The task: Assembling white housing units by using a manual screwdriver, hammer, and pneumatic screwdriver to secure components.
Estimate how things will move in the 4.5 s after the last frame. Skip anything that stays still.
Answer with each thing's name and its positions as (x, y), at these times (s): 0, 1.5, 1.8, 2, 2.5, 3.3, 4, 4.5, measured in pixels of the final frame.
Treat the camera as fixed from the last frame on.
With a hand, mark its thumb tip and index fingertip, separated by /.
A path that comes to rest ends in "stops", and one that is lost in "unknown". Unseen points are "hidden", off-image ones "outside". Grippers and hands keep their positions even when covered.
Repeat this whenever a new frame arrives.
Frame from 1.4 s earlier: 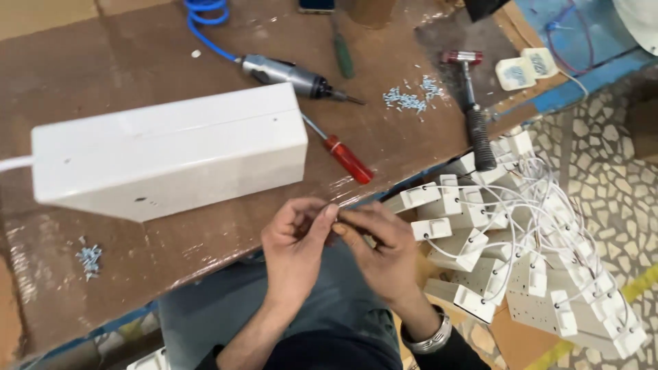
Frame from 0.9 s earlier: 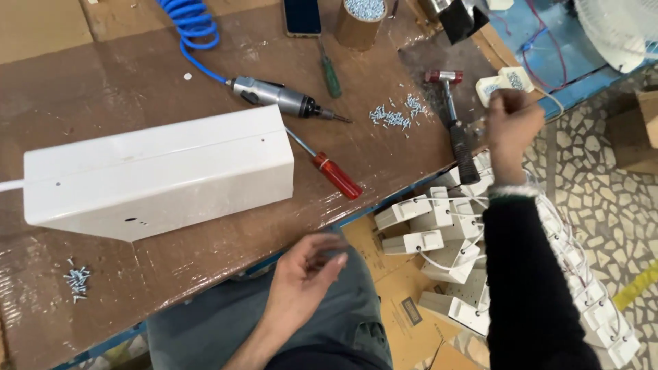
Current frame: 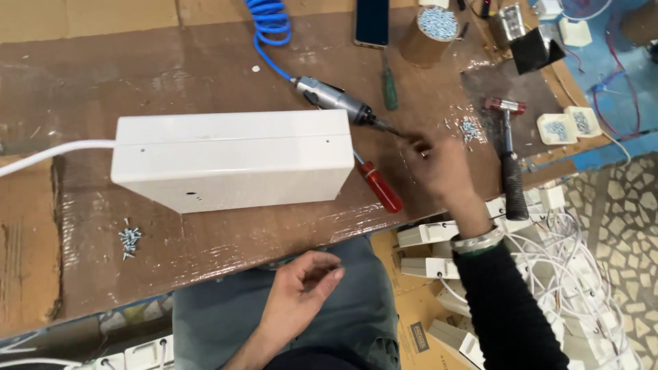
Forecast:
red-handled screwdriver: (374, 181) hidden hidden (352, 42) (237, 115) stops
pneumatic screwdriver with blue hose: (337, 102) (337, 102) (337, 102) (337, 102) (318, 98) (447, 72) (460, 107) (439, 57)
small silver screw: hidden hidden hidden hidden hidden (311, 202) (322, 196) (321, 170)
left hand: (339, 276)/(337, 266) (148, 226)/(140, 218) (283, 259)/(286, 246) (308, 264)/(309, 257) (319, 259)/(322, 251) (304, 211)/(313, 201) (309, 206)/(323, 199) (326, 179)/(319, 139)

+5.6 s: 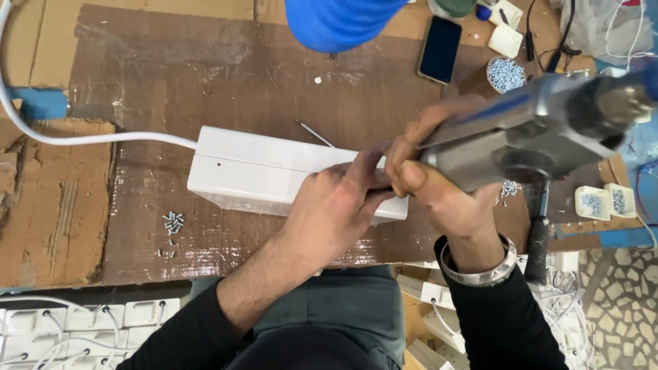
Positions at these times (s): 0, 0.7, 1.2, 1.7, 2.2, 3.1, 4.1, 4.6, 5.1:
white box housing with cable: (296, 175) (299, 170) (293, 177) (292, 184) (288, 196) (147, 290) stops
pneumatic screwdriver with blue hose: (519, 136) (517, 119) (495, 110) (497, 121) (500, 125) (433, 197) (324, 205) (308, 202) (310, 119)
small silver screw: hidden hidden hidden hidden hidden (169, 212) (245, 226) (245, 225) (241, 187)
left hand: (386, 192)/(377, 149) (376, 190)/(380, 145) (373, 189)/(379, 143) (371, 186)/(377, 142) (375, 186)/(378, 149) (166, 213)/(164, 203) (230, 240)/(237, 218) (231, 242)/(238, 221) (238, 198)/(213, 153)
right hand: (409, 165)/(430, 126) (414, 166)/(429, 128) (418, 157)/(415, 130) (414, 159)/(425, 130) (414, 153)/(421, 122) (431, 175)/(441, 184) (319, 175)/(316, 137) (316, 171)/(311, 147) (276, 103)/(274, 56)

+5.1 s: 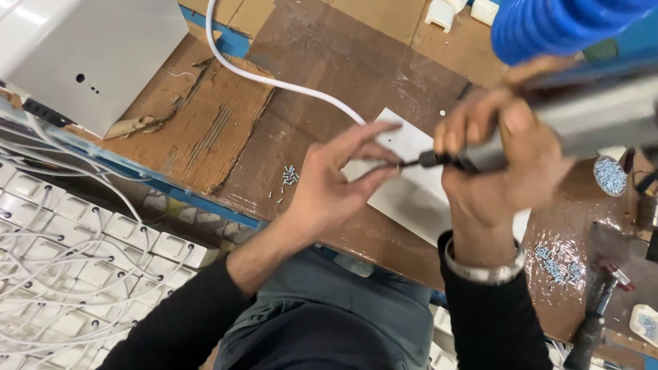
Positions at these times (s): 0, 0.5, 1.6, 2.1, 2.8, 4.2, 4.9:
white box housing with cable: (432, 190) (441, 161) (420, 143) (420, 143) (465, 178) (467, 241) (459, 226)
pneumatic screwdriver with blue hose: (560, 125) (535, 61) (524, 91) (526, 82) outside (521, 231) (508, 224)
small silver screw: hidden hidden (514, 217) (514, 217) (514, 217) (473, 303) (473, 295)
small silver screw: (398, 166) (398, 139) (395, 140) (393, 137) (400, 135) hidden hidden
left hand: (393, 173)/(396, 132) (398, 153)/(385, 92) (399, 152)/(381, 90) (399, 149)/(381, 86) (386, 160)/(373, 92) (359, 208)/(348, 160) (363, 202)/(343, 151)
right hand: (510, 109)/(518, 78) (466, 71)/(493, 45) (444, 98)/(464, 72) (447, 88)/(465, 73) (630, 136)/(637, 124) (477, 238)/(483, 216) (485, 207)/(485, 197)

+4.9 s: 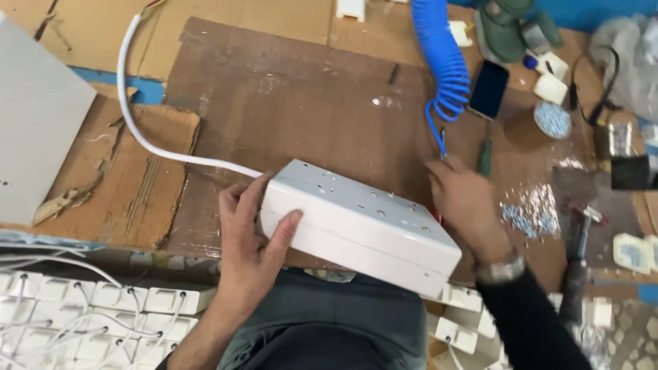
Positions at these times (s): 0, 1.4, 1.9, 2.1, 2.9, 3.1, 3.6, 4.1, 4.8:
white box housing with cable: (358, 228) (362, 161) (352, 161) (352, 162) (354, 166) (352, 166) (358, 163) (359, 168) (345, 159)
pneumatic screwdriver with blue hose: (458, 190) (470, 203) stops
left hand: (297, 216)/(265, 172) (377, 160)/(364, 118) (412, 192)/(414, 179) (413, 185)/(417, 172) (406, 179)/(405, 171) (407, 181)/(406, 172) (420, 191)/(420, 175) (390, 208)/(400, 155) (379, 210)/(373, 136)
right hand: (434, 180)/(432, 169) (394, 204)/(446, 154) (397, 211)/(431, 163) (397, 212)/(428, 164) (393, 211)/(430, 159) (394, 210)/(430, 158) (394, 208)/(429, 156) (398, 210)/(437, 153) (400, 212)/(438, 160)

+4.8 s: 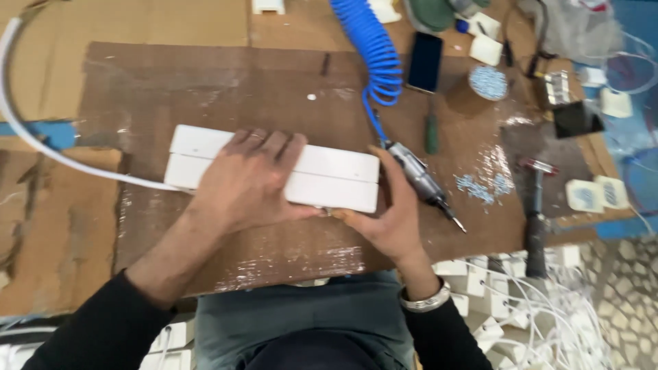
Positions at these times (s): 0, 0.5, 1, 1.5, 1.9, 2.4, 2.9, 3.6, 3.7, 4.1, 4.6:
white box housing with cable: (272, 171) (270, 168) (275, 165) (272, 174) (271, 176) (271, 176) (281, 170) (269, 176) (266, 176) (264, 176) (264, 182)
red-headed hammer with black grip: (537, 214) (533, 206) (429, 146) outside (174, 39) (175, 54) (401, 77) (465, 140) (449, 162) (429, 124) (279, 127)
left hand: (319, 216)/(298, 140) (320, 211)/(295, 134) (318, 205)/(283, 121) (317, 220)/(279, 150) (314, 219)/(277, 152) (316, 219)/(279, 149) (325, 212)/(286, 145) (333, 220)/(294, 152) (332, 221)/(294, 151) (315, 213)/(278, 152) (306, 226)/(253, 156)
right hand: (339, 215)/(370, 153) (518, 212)/(547, 206) unknown

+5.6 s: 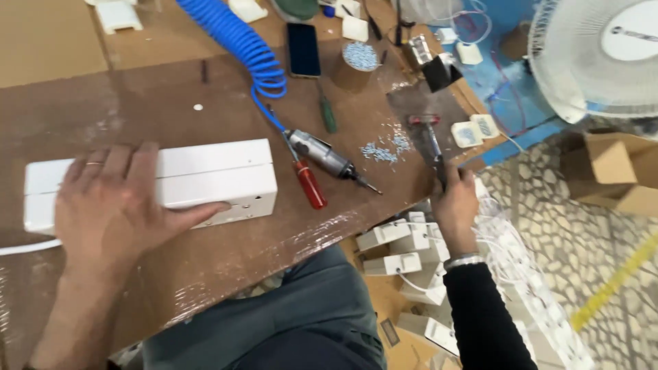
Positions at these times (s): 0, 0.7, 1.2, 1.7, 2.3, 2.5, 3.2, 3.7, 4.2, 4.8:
white box housing with cable: (152, 188) (172, 192) (172, 192) (172, 192) (172, 192) (172, 192) (172, 192) (172, 192) (169, 186) (166, 183)
pneumatic screwdriver with blue hose: (324, 156) (311, 156) (323, 145) (353, 176) (366, 167) (369, 155) (370, 157) (363, 156) (329, 76) (303, 76)
red-headed hammer with black grip: (437, 159) (450, 181) stops
small silver screw: hidden hidden hidden hidden hidden (257, 247) (263, 238) (274, 221) (253, 164) hidden
left hand: (220, 211)/(149, 158) (189, 301)/(182, 292) (46, 328)/(35, 320) (40, 319)/(46, 300) (209, 288)/(214, 268) (244, 256)/(254, 246) (256, 251)/(259, 237) (270, 228)/(264, 211) (245, 177)/(227, 132) (255, 170)/(230, 127)
right hand: (438, 184)/(446, 162) (312, 180)/(314, 165) (272, 185)/(273, 170) (335, 191)/(334, 180) (335, 177)/(333, 145) (338, 161)/(337, 130) (319, 169)/(326, 140) (321, 167)/(310, 133) (268, 77)/(273, 65) (223, 103)/(226, 84)

